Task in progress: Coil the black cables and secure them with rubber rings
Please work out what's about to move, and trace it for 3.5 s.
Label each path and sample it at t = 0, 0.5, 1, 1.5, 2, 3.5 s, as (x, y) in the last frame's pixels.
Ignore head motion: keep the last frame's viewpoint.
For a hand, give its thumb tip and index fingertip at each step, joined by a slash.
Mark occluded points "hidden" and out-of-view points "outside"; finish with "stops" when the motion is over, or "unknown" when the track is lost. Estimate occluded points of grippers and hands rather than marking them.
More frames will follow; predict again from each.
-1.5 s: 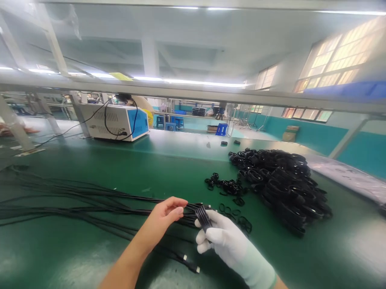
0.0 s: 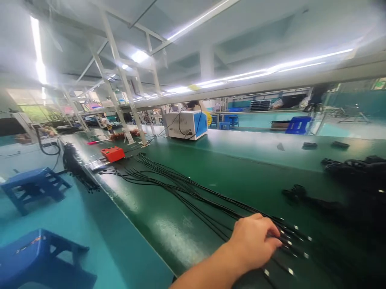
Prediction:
black cable: hidden hidden hidden (219, 205) (260, 205) (310, 279)
left hand: (284, 244)/(281, 236) (201, 201)/(205, 205) (203, 204)/(207, 205) (218, 204)/(223, 206) (251, 200)/(254, 199) unknown

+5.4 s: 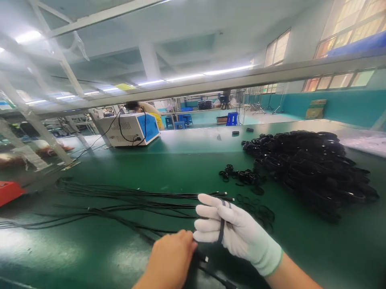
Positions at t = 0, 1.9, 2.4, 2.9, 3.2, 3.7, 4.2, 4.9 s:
black cable: (221, 233) (204, 268) (212, 235) (200, 267) (205, 270) (204, 261) (207, 257) (212, 282)
right hand: (222, 206)/(212, 205) (200, 271)/(193, 267) (207, 215)/(197, 209) (195, 260)/(182, 263) (197, 262)/(184, 271) (200, 254)/(184, 265) (205, 288)/outside (210, 284)/(199, 278)

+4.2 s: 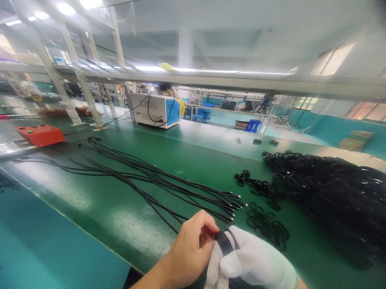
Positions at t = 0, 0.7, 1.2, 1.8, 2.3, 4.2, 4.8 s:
black cable: (224, 245) (236, 268) (228, 267) (230, 236) (229, 240) hidden (243, 233)
black rubber ring: hidden hidden hidden hidden hidden (247, 222) (230, 237)
left hand: (213, 239)/(215, 235) (228, 255)/(245, 246) (219, 245)/(237, 249) (218, 225)/(232, 223) (219, 225)/(222, 223) (234, 214)/(235, 218) (232, 264)/(235, 223)
right hand: (223, 270)/(222, 288) (235, 268)/(219, 259) unknown

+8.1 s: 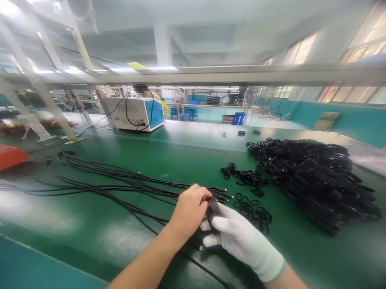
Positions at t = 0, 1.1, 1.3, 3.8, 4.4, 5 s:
black cable: hidden hidden hidden (192, 193) (213, 202) (218, 231)
left hand: (202, 202)/(212, 199) (206, 214)/(214, 201) (208, 211)/(214, 202) (183, 187)/(190, 187) (200, 202)/(205, 206) (210, 214)/(205, 216)
right hand: (217, 216)/(205, 207) (216, 213)/(202, 210) (214, 205)/(201, 213) unknown

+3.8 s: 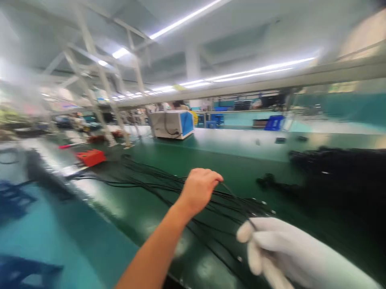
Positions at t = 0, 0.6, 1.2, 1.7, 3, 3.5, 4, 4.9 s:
black cable: (232, 195) (254, 208) (262, 236) (270, 229) (258, 246) (266, 228) (251, 259) (262, 225)
left hand: (223, 189)/(229, 190) (238, 206)/(243, 212) (252, 218)/(246, 219) (236, 225)/(240, 234) (251, 239)/(242, 239) (227, 219)/(228, 228) (241, 241)/(239, 240) (240, 239)/(241, 250)

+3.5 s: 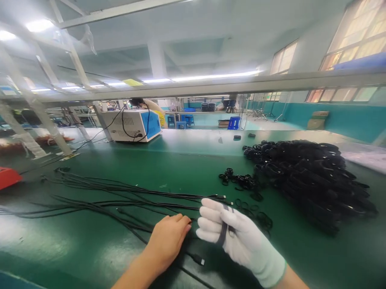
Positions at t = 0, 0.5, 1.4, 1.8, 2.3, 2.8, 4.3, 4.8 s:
black cable: (223, 229) (209, 270) (221, 226) (205, 252) (213, 264) (210, 255) (221, 283) (209, 258)
left hand: (190, 228)/(192, 237) (200, 253)/(199, 252) (201, 248)/(203, 260) (205, 243)/(196, 236) (204, 241)/(201, 245) (200, 233)/(204, 235) (209, 263)/(227, 264) (200, 246)/(217, 247)

